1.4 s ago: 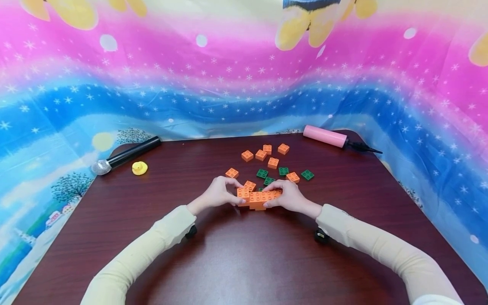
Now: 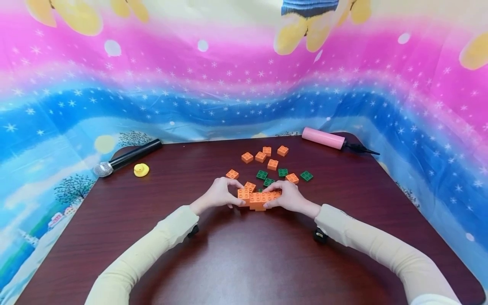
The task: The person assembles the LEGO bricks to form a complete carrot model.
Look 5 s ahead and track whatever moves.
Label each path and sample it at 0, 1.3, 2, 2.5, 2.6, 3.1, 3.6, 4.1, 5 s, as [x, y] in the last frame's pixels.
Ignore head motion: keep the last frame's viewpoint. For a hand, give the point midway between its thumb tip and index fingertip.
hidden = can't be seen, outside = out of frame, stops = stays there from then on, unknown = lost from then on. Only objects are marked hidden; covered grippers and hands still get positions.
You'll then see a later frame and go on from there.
left hand: [242, 196] [243, 181] [244, 185] stops

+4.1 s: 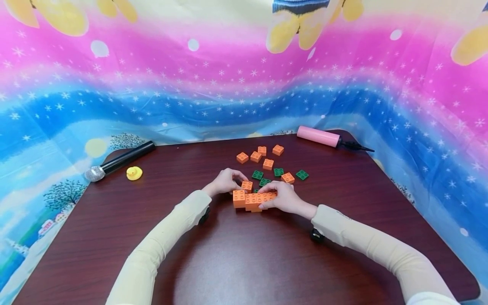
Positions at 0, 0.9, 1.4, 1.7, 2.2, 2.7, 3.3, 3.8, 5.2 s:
left hand: [242, 185] [242, 184] [241, 185] [240, 185] [238, 186] [228, 190] [232, 199] stops
right hand: [254, 199] [251, 199] [250, 199] [250, 198] [250, 198] [250, 199] [249, 199] [250, 199] [283, 175]

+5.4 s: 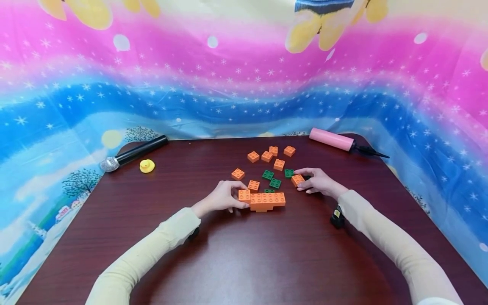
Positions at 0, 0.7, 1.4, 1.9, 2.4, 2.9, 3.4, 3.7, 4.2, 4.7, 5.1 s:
orange square LEGO brick: [297, 180] [294, 179] [281, 190] [280, 194] stops
left hand: [245, 198] [245, 198] [245, 198] [245, 198] [245, 198] [245, 198] [244, 200] [244, 200] [245, 199] [241, 197] [236, 193]
right hand: [292, 177] [289, 177] [276, 189] [275, 192] stops

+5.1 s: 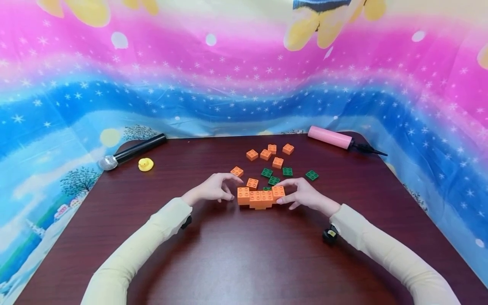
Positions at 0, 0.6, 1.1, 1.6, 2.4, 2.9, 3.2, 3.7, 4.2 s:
orange square LEGO brick: [252, 183] [252, 183] [253, 183] [251, 176] [254, 185] [257, 192] stops
left hand: [235, 191] [242, 181] [248, 182] [248, 175] [252, 186] [254, 193] stops

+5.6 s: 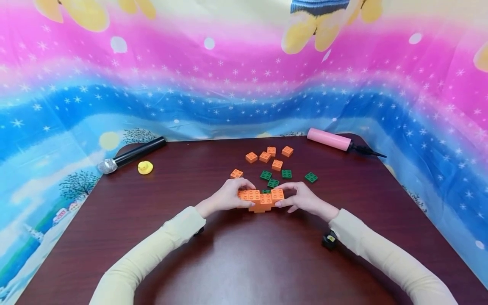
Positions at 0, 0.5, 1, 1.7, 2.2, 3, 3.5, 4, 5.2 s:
orange square LEGO brick: [277, 165] [277, 165] [277, 165] [276, 165] [275, 165] [268, 169] [264, 188] [265, 192] [266, 194]
right hand: [271, 196] [277, 188] [279, 160] [273, 162] [272, 164] [264, 168] [260, 187] [261, 191] [259, 194]

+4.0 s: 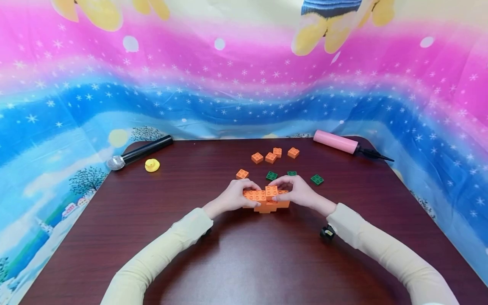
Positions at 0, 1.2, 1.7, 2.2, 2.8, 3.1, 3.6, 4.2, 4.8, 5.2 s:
left hand: [257, 198] [257, 198] [257, 198] [257, 197] [257, 198] [257, 198] [257, 197] [241, 169] [241, 175] [240, 175]

